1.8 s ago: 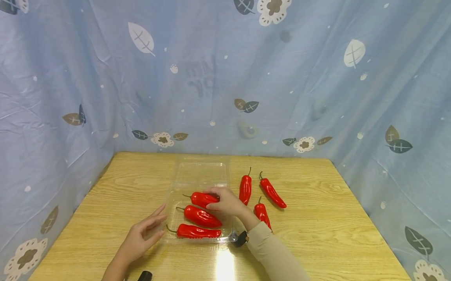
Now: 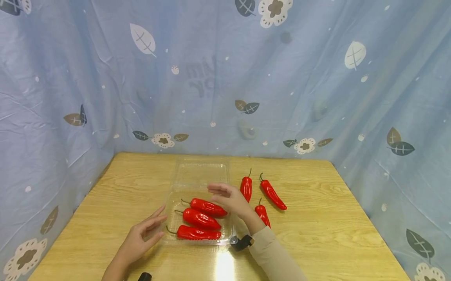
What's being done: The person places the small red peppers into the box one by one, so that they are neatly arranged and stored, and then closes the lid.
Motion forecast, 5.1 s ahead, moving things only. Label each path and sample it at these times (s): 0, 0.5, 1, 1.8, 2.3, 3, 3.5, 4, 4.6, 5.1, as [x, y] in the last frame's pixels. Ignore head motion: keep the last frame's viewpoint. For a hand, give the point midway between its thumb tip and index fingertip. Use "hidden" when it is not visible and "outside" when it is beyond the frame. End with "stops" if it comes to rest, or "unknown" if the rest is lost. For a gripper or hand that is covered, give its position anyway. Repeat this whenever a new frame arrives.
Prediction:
red pepper: [273, 194] [273, 194] [273, 194] [273, 194] [272, 194] [273, 192] [274, 190] [269, 184] [251, 190] [229, 201]
right hand: [211, 193] [235, 187] [264, 182] [274, 191] [272, 192] [274, 192] [276, 190] [272, 186] [254, 193] [231, 204]

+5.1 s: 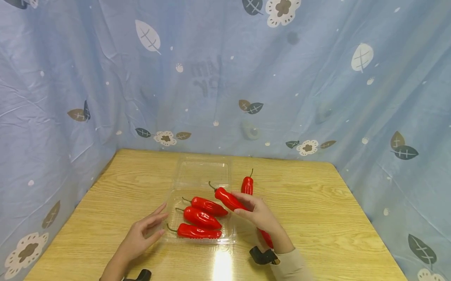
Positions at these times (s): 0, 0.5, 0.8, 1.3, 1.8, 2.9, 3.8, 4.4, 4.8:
red pepper: [231, 201] [210, 210] [204, 218] [200, 226] stops
red pepper: [266, 236] [266, 236] [266, 236] [266, 236] [266, 236] [266, 236] [266, 236] [266, 236] [265, 225]
right hand: [233, 204] [213, 213] [205, 221] [199, 229] [200, 230] [204, 217] [243, 216] [265, 214] [266, 216]

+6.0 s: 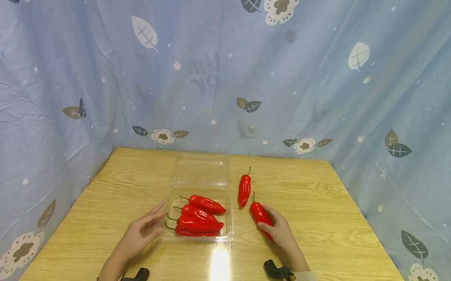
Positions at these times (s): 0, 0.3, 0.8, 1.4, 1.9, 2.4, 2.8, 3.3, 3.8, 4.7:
red pepper: [263, 220] [263, 220] [264, 220] [264, 219] [263, 218] [259, 218] [251, 216] [240, 207] [228, 201] [207, 204]
right hand: [261, 215] [260, 215] [262, 215] [262, 214] [260, 212] [257, 213] [249, 211] [238, 203] [224, 198] [203, 201]

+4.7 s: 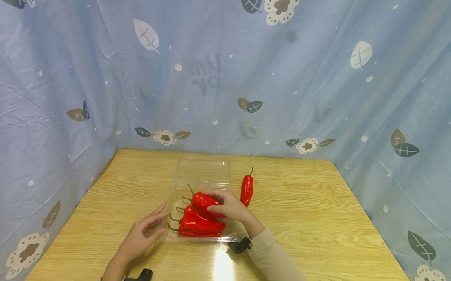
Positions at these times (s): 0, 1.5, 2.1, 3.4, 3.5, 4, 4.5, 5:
right hand: [205, 202] [201, 209] [202, 205] [233, 186] [237, 184] [250, 182] [252, 185] [248, 187]

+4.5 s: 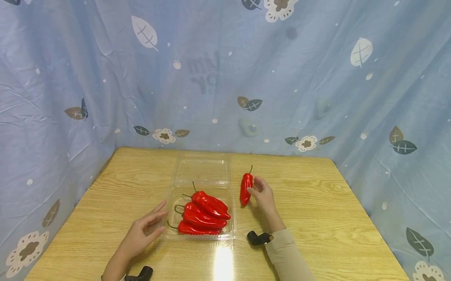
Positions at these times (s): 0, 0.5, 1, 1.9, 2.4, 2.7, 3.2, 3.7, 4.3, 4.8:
red pepper: [246, 188] [247, 189] [248, 188] [246, 184] [234, 184] [228, 188] [220, 191] [213, 191] [210, 194] [210, 194]
right hand: [252, 184] [248, 186] [250, 186] [248, 180] [235, 182] [228, 187] [218, 189] [212, 191] [208, 194] [207, 193]

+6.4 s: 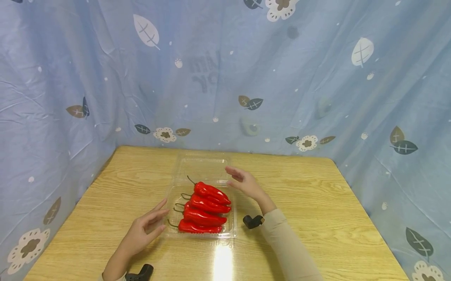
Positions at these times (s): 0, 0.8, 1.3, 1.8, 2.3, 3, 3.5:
clear plastic box's hinged lid: [204, 168] [204, 168] [204, 168] [204, 166] [204, 162] [203, 157] [202, 154]
right hand: [227, 176] [233, 171] [232, 170] [231, 169] [232, 166] [233, 164] [235, 169]

